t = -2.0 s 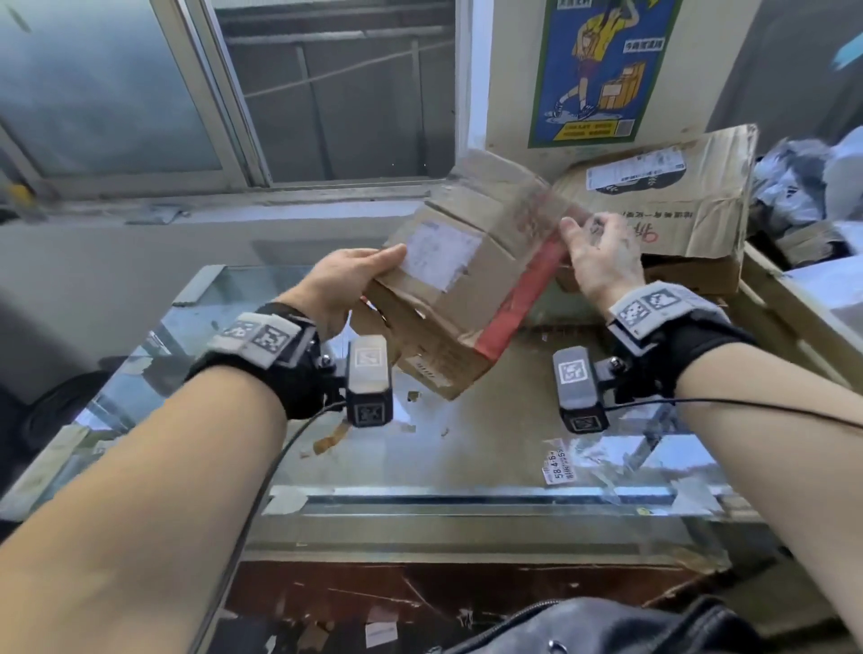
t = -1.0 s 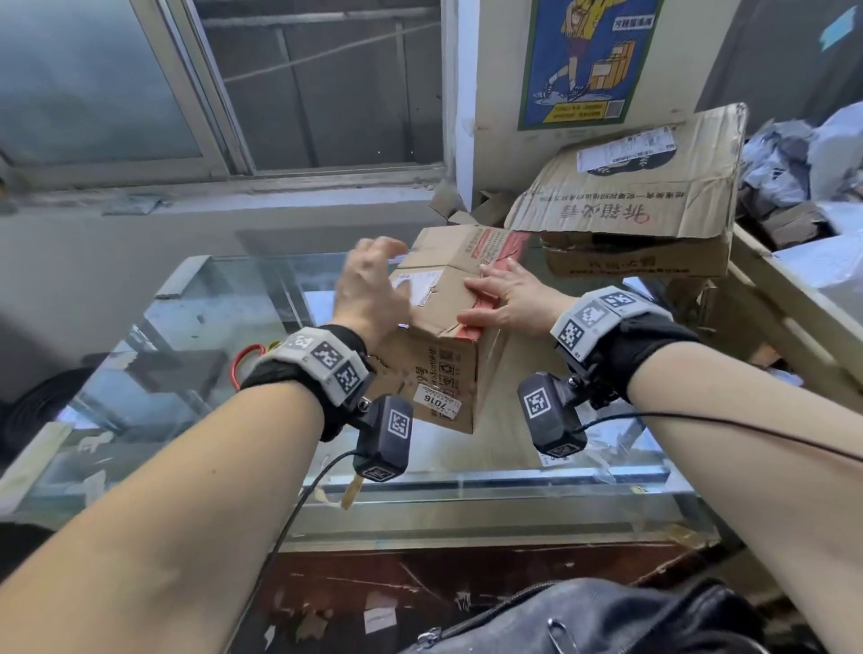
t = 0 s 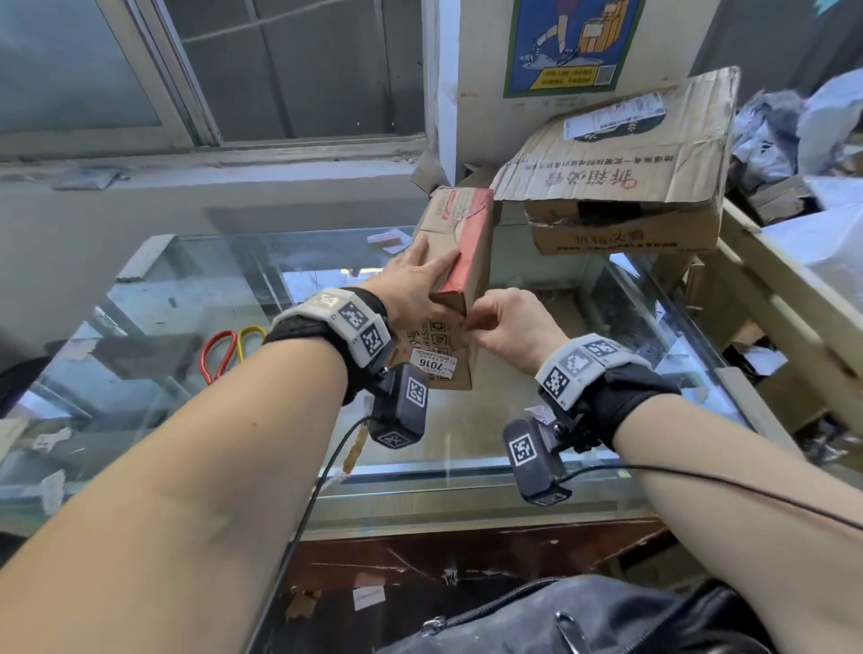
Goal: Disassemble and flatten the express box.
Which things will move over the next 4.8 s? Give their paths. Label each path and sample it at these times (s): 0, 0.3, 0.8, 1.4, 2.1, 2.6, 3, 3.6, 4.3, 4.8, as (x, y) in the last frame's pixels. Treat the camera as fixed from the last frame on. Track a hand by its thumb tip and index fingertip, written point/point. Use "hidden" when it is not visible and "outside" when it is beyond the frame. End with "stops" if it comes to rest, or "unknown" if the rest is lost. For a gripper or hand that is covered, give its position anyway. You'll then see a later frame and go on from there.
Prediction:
small cardboard box with red stripe: (448, 281) (451, 281) (449, 281) (449, 281) (446, 276) (439, 271) (438, 269) (444, 269) (465, 266) (463, 270)
left hand: (460, 318)/(455, 245) (451, 329)/(457, 245) (457, 330)/(458, 247) (477, 313)/(456, 245) (448, 333)/(450, 246) (413, 336)/(390, 233) (415, 325)/(397, 317) (420, 325)/(401, 312) (445, 319)/(465, 217) (444, 331)/(466, 251)
right hand: (467, 336)/(461, 334) (470, 345)/(473, 343) (464, 342)/(473, 342) (461, 344)/(476, 328) (449, 366)/(474, 331) (481, 347)/(478, 349) (408, 338)/(433, 370) (464, 357)/(468, 369) (449, 331)/(479, 351) (487, 349)/(513, 369)

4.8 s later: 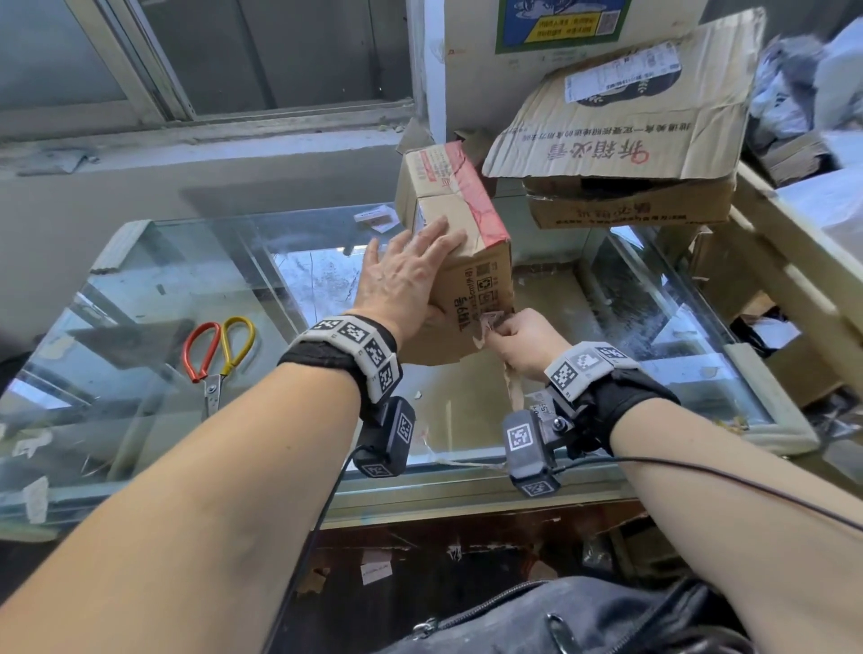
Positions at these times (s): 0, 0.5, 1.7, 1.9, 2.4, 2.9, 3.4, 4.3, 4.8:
small cardboard box with red stripe: (456, 251) (457, 251) (447, 247) (440, 246) (440, 249) (435, 249) (433, 253) (466, 245) (464, 238)
left hand: (438, 317)/(458, 229) (469, 315)/(463, 236) (436, 295)/(455, 217) (427, 295)/(454, 218) (408, 285)/(453, 214) (430, 285)/(419, 199) (393, 296)/(386, 296) (433, 235)/(440, 267) (446, 270)/(447, 271)
right hand: (484, 334)/(512, 356) (504, 327)/(530, 353) (521, 291)/(512, 284) (496, 296)/(483, 280) (494, 266)/(497, 313) (470, 280)/(492, 280) (443, 308)/(454, 303) (457, 302)/(469, 287) (465, 291)/(457, 250)

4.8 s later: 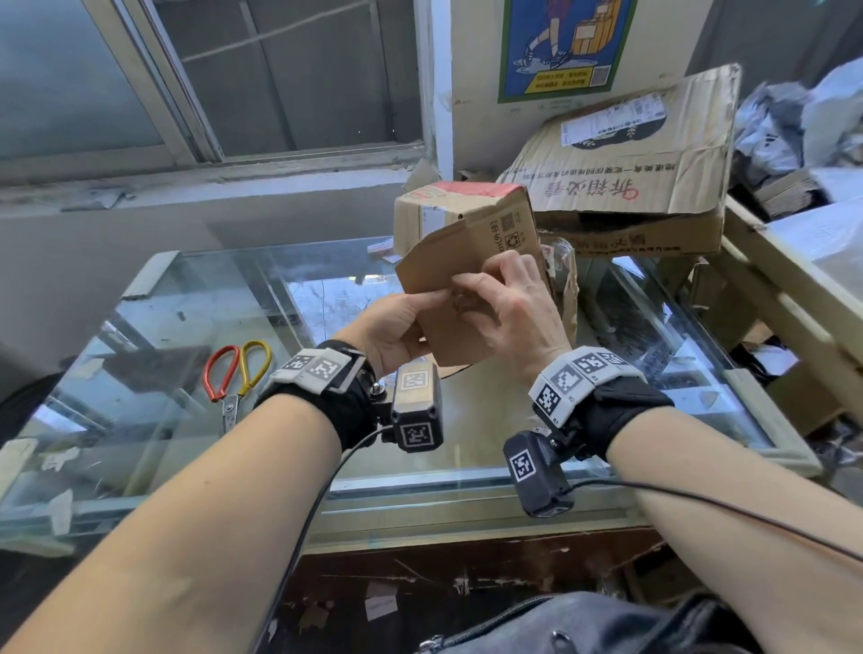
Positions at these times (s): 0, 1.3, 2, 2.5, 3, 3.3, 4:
small cardboard box with red stripe: (468, 267) (447, 269) (438, 265) (436, 264) (442, 267) (441, 272) (447, 263)
left hand: (452, 297)/(452, 297) (419, 291)/(419, 302) (401, 264)/(403, 282) (400, 251)/(398, 271) (403, 252)/(401, 275) (409, 264)/(411, 284) (411, 239)/(414, 263)
right hand: (469, 315)/(462, 278) (431, 299)/(435, 294) (415, 270)/(416, 270) (422, 275)/(422, 265) (412, 272)/(414, 266) (416, 286)/(419, 284) (425, 277)/(421, 261)

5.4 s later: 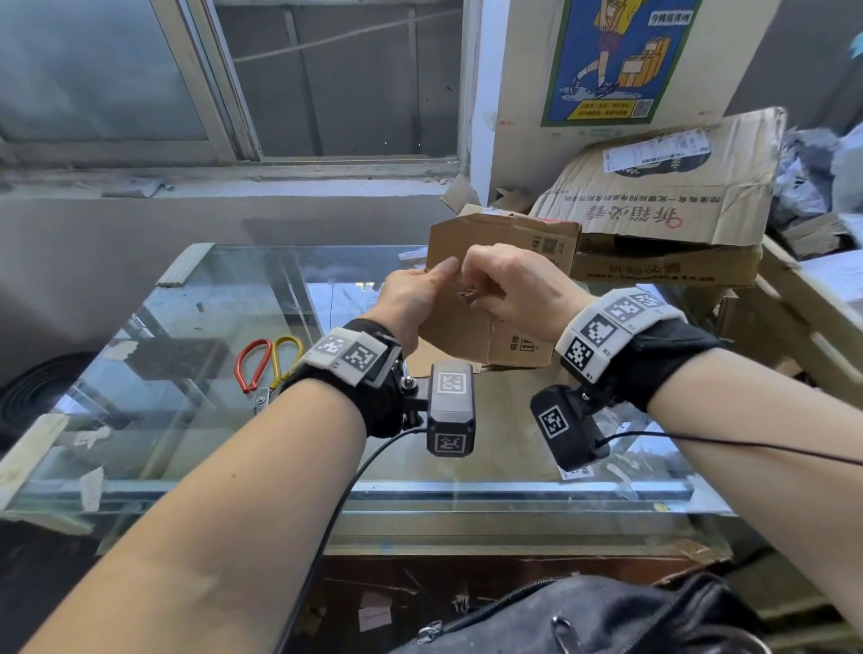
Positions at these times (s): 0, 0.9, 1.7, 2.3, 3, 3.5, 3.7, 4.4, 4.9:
small cardboard box with red stripe: (494, 286) (479, 287) (492, 281) (532, 295) (558, 309) (556, 309) (559, 307) (555, 307) (549, 306)
left hand: (463, 255)/(457, 282) (438, 263)/(443, 285) (447, 251)/(452, 272) (487, 235)/(480, 251) (626, 245)/(500, 239) (639, 286)/(528, 245) (640, 283)/(537, 243) (643, 283)/(531, 243) (617, 282)/(528, 243)
right hand: (476, 299)/(473, 286) (490, 281)/(491, 283) (546, 257)/(551, 263) (595, 248)/(600, 240) (595, 266)/(601, 238) (606, 231)/(596, 227) (603, 230)/(611, 244) (582, 250)/(588, 245) (573, 245)/(569, 239)

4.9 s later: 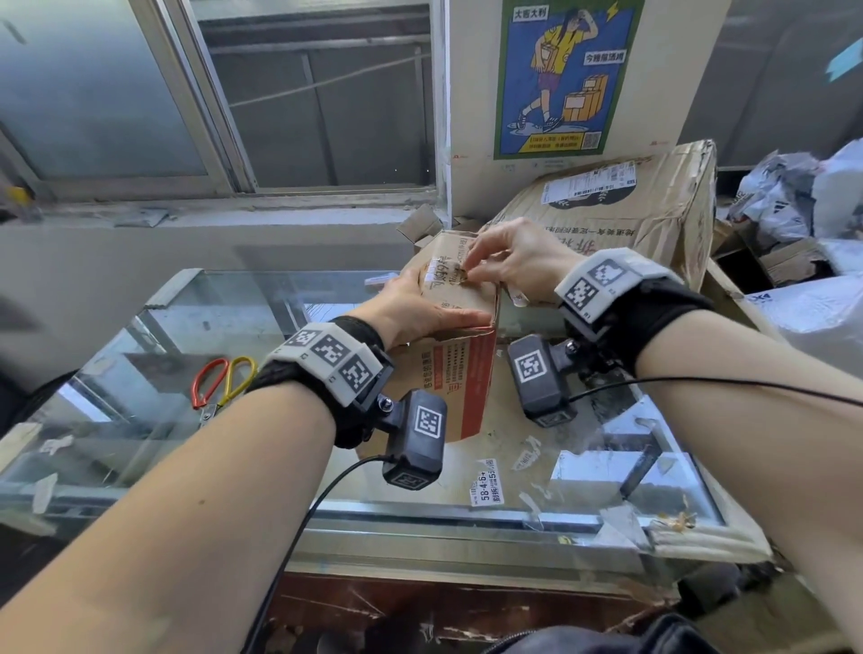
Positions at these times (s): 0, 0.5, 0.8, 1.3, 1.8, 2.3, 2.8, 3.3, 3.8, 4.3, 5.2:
left hand: (495, 314)/(438, 273) (494, 312)/(435, 271) (503, 315)/(441, 273) (489, 311)/(429, 264) (490, 309)/(433, 262) (487, 305)/(430, 250) (491, 307)/(437, 258) (489, 305)/(437, 254) (490, 307)/(435, 257) (491, 306)/(439, 263) (496, 313)/(407, 247)
right hand: (464, 278)/(463, 272) (464, 264)/(469, 266) (458, 277)/(458, 264) (457, 268)/(464, 267) (455, 283)/(453, 268) (455, 255)/(466, 256) (452, 270)/(455, 262) (449, 263)/(448, 246) (451, 263)/(458, 260) (453, 250)/(463, 253) (459, 255)/(466, 256)

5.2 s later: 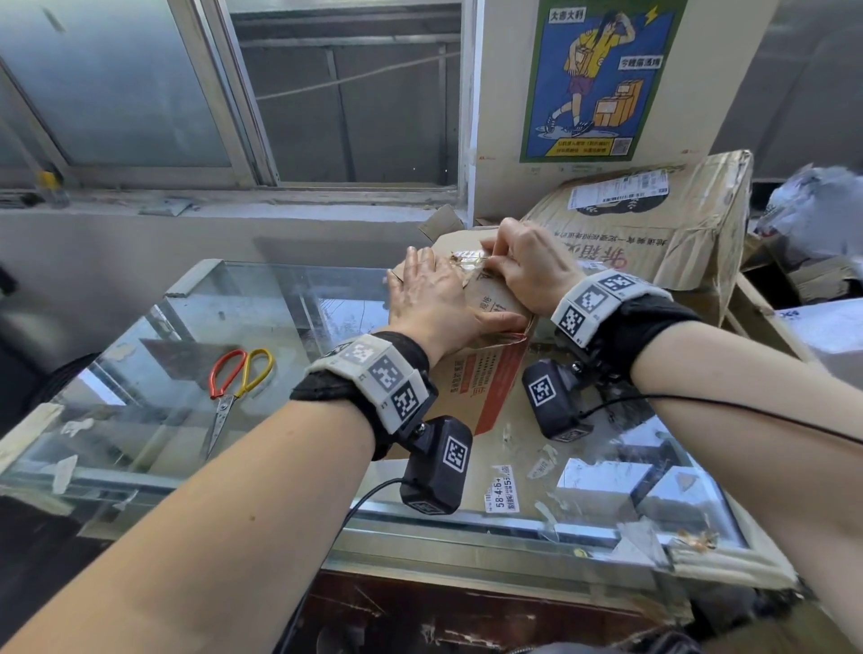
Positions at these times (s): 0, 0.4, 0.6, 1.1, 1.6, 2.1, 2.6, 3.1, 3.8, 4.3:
small cardboard box with red stripe: (472, 334) (472, 331) (477, 330) (477, 332) (480, 331) (488, 330) (494, 332) (499, 334) (488, 333) (490, 333)
left hand: (522, 318)/(434, 248) (516, 316)/(431, 248) (521, 318)/(439, 247) (523, 319)/(441, 249) (521, 320)/(430, 249) (532, 322)/(447, 234) (538, 330)/(459, 236) (544, 346)/(467, 240) (534, 332)/(449, 243) (535, 333)/(447, 246)
right hand: (486, 258)/(493, 259) (476, 270)/(474, 263) (475, 276)/(476, 265) (481, 255)/(489, 258) (473, 267)/(471, 255) (498, 253)/(503, 256) (488, 263)/(488, 243) (514, 230)/(521, 237) (525, 263)/(524, 268) (525, 254)/(521, 254)

